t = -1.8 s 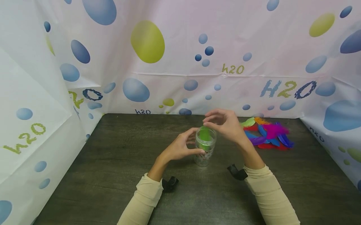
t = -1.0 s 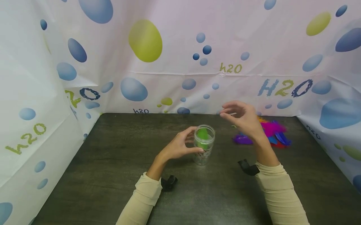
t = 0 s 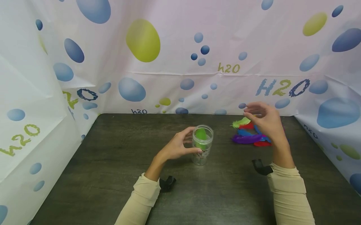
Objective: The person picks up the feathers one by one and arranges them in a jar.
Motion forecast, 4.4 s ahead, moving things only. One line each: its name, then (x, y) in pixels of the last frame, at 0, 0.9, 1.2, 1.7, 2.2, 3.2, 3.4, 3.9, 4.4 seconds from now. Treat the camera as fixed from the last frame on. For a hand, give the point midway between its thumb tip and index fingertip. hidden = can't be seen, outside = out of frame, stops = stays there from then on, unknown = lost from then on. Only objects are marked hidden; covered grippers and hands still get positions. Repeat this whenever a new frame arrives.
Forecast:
right hand: (245, 110) (260, 111) (264, 113) (269, 115) (269, 119) (267, 128) stops

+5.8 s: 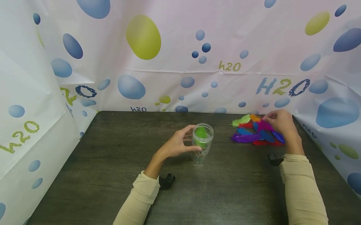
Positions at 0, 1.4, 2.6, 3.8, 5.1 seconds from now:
fluffy magenta feather: (263, 126) (258, 112) (251, 109) (237, 112) (211, 121)
right hand: (265, 119) (263, 102) (255, 96) (237, 98) (210, 105)

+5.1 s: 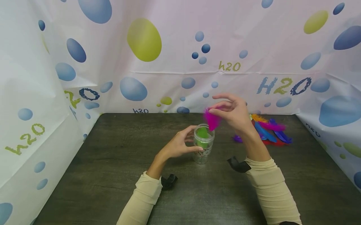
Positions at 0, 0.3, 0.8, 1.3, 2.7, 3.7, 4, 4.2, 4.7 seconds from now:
fluffy magenta feather: (212, 119) (208, 122) (206, 126) (205, 126) (202, 160) stops
right hand: (210, 103) (207, 107) (205, 114) (204, 116) (204, 118) (228, 115) (238, 114) (242, 115) (248, 118)

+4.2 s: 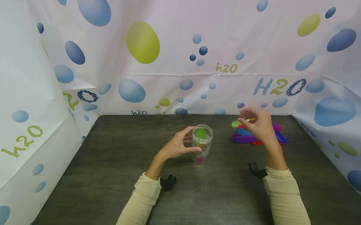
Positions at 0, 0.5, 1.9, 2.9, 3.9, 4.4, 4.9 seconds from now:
right hand: (239, 116) (245, 119) (255, 124) (256, 130) (257, 132) (259, 127) (257, 122)

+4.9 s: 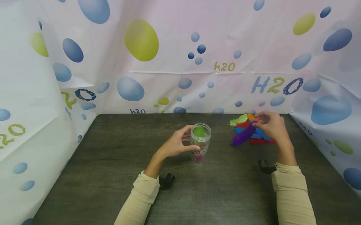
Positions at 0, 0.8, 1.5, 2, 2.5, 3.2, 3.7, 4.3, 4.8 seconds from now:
long purple feather: (244, 135) (241, 133) (242, 133) (242, 131) (241, 129) (237, 127) (234, 124) (231, 119) (227, 115)
right hand: (254, 121) (251, 119) (251, 115) (252, 111) (249, 109) (244, 105) (243, 101) (240, 97) (237, 93)

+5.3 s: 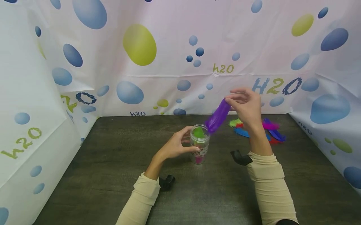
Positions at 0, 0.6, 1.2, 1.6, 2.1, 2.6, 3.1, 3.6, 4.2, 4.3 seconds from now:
long purple feather: (218, 116) (213, 117) (207, 122) (204, 127) (203, 132) (202, 145) stops
right hand: (228, 95) (222, 96) (213, 101) (208, 106) (203, 111) (202, 112) (204, 112) (211, 112) (223, 115) (224, 115)

